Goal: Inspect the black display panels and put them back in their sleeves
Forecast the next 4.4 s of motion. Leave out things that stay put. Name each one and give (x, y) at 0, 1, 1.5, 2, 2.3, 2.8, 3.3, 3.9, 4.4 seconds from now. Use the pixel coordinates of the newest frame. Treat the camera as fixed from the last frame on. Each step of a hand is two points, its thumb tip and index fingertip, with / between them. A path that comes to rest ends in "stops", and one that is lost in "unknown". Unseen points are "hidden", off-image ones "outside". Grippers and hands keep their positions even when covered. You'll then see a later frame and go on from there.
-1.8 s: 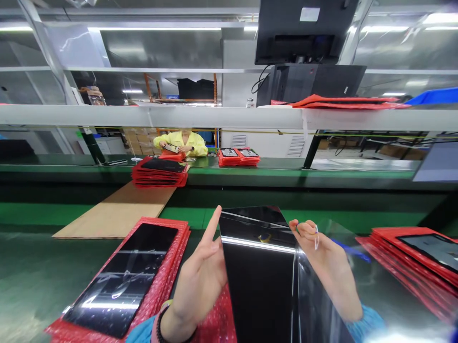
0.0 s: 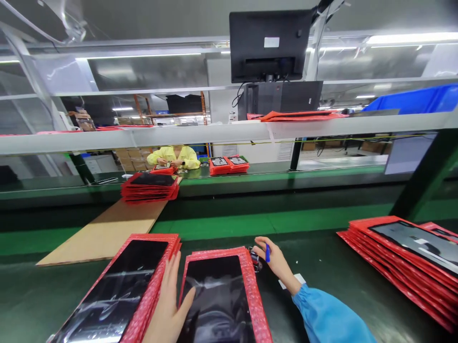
blue pen: (268, 253) hidden hidden (278, 334) (274, 338) (276, 326) (277, 320) (326, 279) (299, 269)
black display panel with protective film: (216, 305) (151, 321) (96, 297) (113, 293) (117, 287) stops
red bubble-wrap sleeve: (247, 291) (202, 280) (121, 311) (131, 315) (140, 298) stops
black display panel with protective film: hidden (211, 308) (211, 308) (211, 308) (211, 308) (211, 308) (217, 306) (218, 274) (213, 249)
left hand: (190, 281)/(177, 256) (166, 279)/(170, 260) (106, 264)/(112, 260) (121, 270)/(121, 259) (145, 272)/(140, 256) (185, 303)/(187, 287) (209, 305)/(212, 284) (205, 252)/(204, 233) (193, 235)/(187, 216)

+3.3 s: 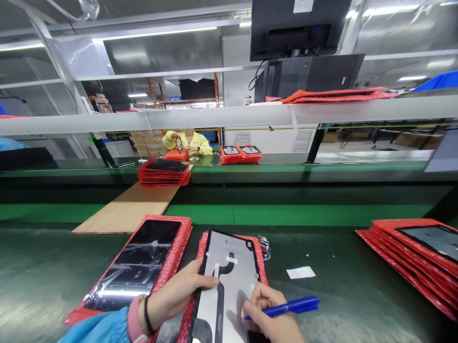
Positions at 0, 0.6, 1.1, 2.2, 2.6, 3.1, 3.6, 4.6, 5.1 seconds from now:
blue pen: (285, 308) (346, 278) (317, 265) (301, 258) (318, 248) (306, 271) (334, 281) (305, 284) (308, 290)
black display panel with protective film: (228, 288) (231, 259) (227, 235) (222, 227) (246, 236) (244, 230) (260, 229) (209, 229) (198, 235)
left hand: (218, 285)/(221, 266) (216, 237)/(216, 219) (205, 220)/(199, 201) (214, 233)/(212, 228) (218, 248)/(243, 236) unknown
right hand: (242, 301)/(254, 313) (305, 232)/(286, 230) (274, 242)/(267, 230) (263, 230)/(263, 217) (297, 231)/(270, 226) (282, 262)/(264, 220) (306, 264)/(277, 225) (256, 260)/(253, 248) (256, 266)/(251, 275)

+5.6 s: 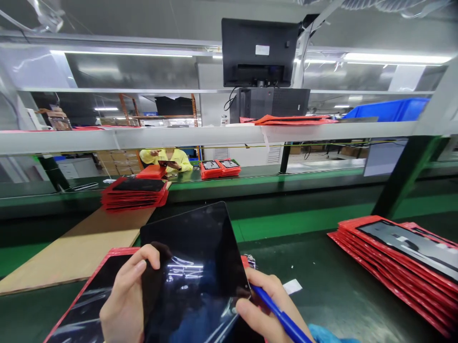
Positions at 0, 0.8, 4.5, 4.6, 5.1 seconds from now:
blue pen: (282, 317) (261, 299) (306, 259) (313, 259) (304, 252)
black display panel with protective film: (195, 278) (196, 278) (242, 284) (242, 287) (242, 295)
left hand: (146, 258)/(154, 269) (157, 265)/(157, 280) (203, 316)/(213, 280) (200, 311)/(212, 285) (203, 269)/(206, 274)
right hand: (236, 304)/(230, 285) (223, 324)/(247, 250) (273, 239)/(283, 240) (283, 234)/(292, 235) (272, 234)/(283, 228)

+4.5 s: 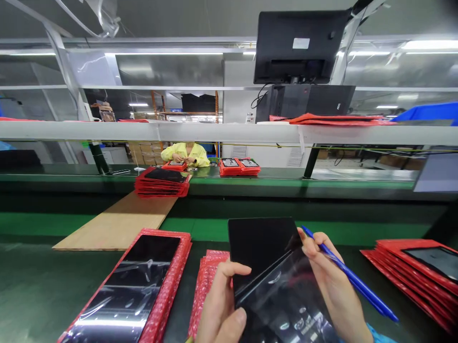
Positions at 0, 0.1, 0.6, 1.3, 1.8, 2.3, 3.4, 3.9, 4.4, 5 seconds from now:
blue pen: (348, 273) (357, 275) (342, 265) (342, 266) (331, 269) (301, 267) (289, 334) outside outside outside
black display panel with protective film: (276, 284) (278, 284) (276, 287) (271, 283) (292, 294) (252, 331) (252, 339) (141, 313) (123, 299) (143, 290)
red bubble-wrap sleeve: (208, 286) (208, 286) (208, 286) (208, 286) (208, 286) (208, 286) (259, 299) (171, 324) (148, 317) (162, 236)
left hand: (242, 305)/(248, 273) (239, 300)/(246, 278) (235, 261)/(239, 267) (216, 250)/(226, 227) (247, 272)/(231, 230) (201, 281)/(201, 272) (218, 302)/(222, 285) (144, 267)/(150, 253) (121, 261)/(120, 250) (201, 316)/(203, 301)
right hand: (307, 245)/(318, 248) (320, 242)/(329, 245) (304, 240)/(316, 236) (305, 238)/(316, 235) (295, 243)/(307, 222) (282, 254)/(280, 251) (277, 342)/(267, 331) unknown

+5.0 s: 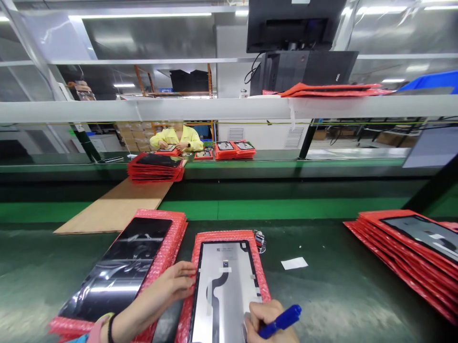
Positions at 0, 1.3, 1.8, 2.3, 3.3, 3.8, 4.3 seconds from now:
blue pen: (278, 324) (299, 287) hidden hidden (294, 239) (292, 259) (329, 262)
black display panel with protective film: (225, 293) (222, 260) (212, 254) (216, 253) (222, 214) (234, 231) (253, 220)
left hand: (195, 280)/(197, 269) (207, 230)/(204, 217) (193, 228)/(188, 209) (195, 225)/(187, 205) (212, 232)/(215, 227) (246, 283)/(261, 276) (205, 217)/(202, 223)
right hand: (246, 324)/(263, 334) (263, 268)/(263, 262) unknown

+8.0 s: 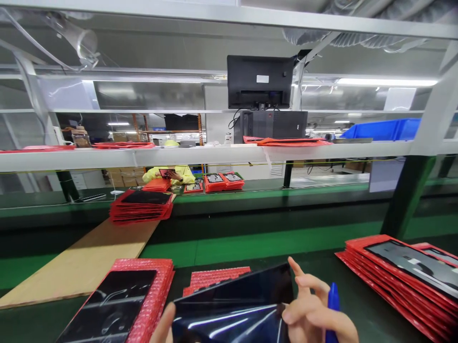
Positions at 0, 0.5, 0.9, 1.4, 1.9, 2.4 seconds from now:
blue pen: (333, 311) (297, 282) (301, 286) (313, 273) (311, 272) (292, 270)
black display panel with protective film: (233, 314) (244, 303) (244, 307) (249, 313) (246, 321) (248, 324)
right hand: (304, 322)/(311, 322) (278, 276)/(285, 269) (271, 266)/(279, 265) (283, 255)/(286, 247) (278, 258)/(287, 253) (263, 256)/(273, 243)

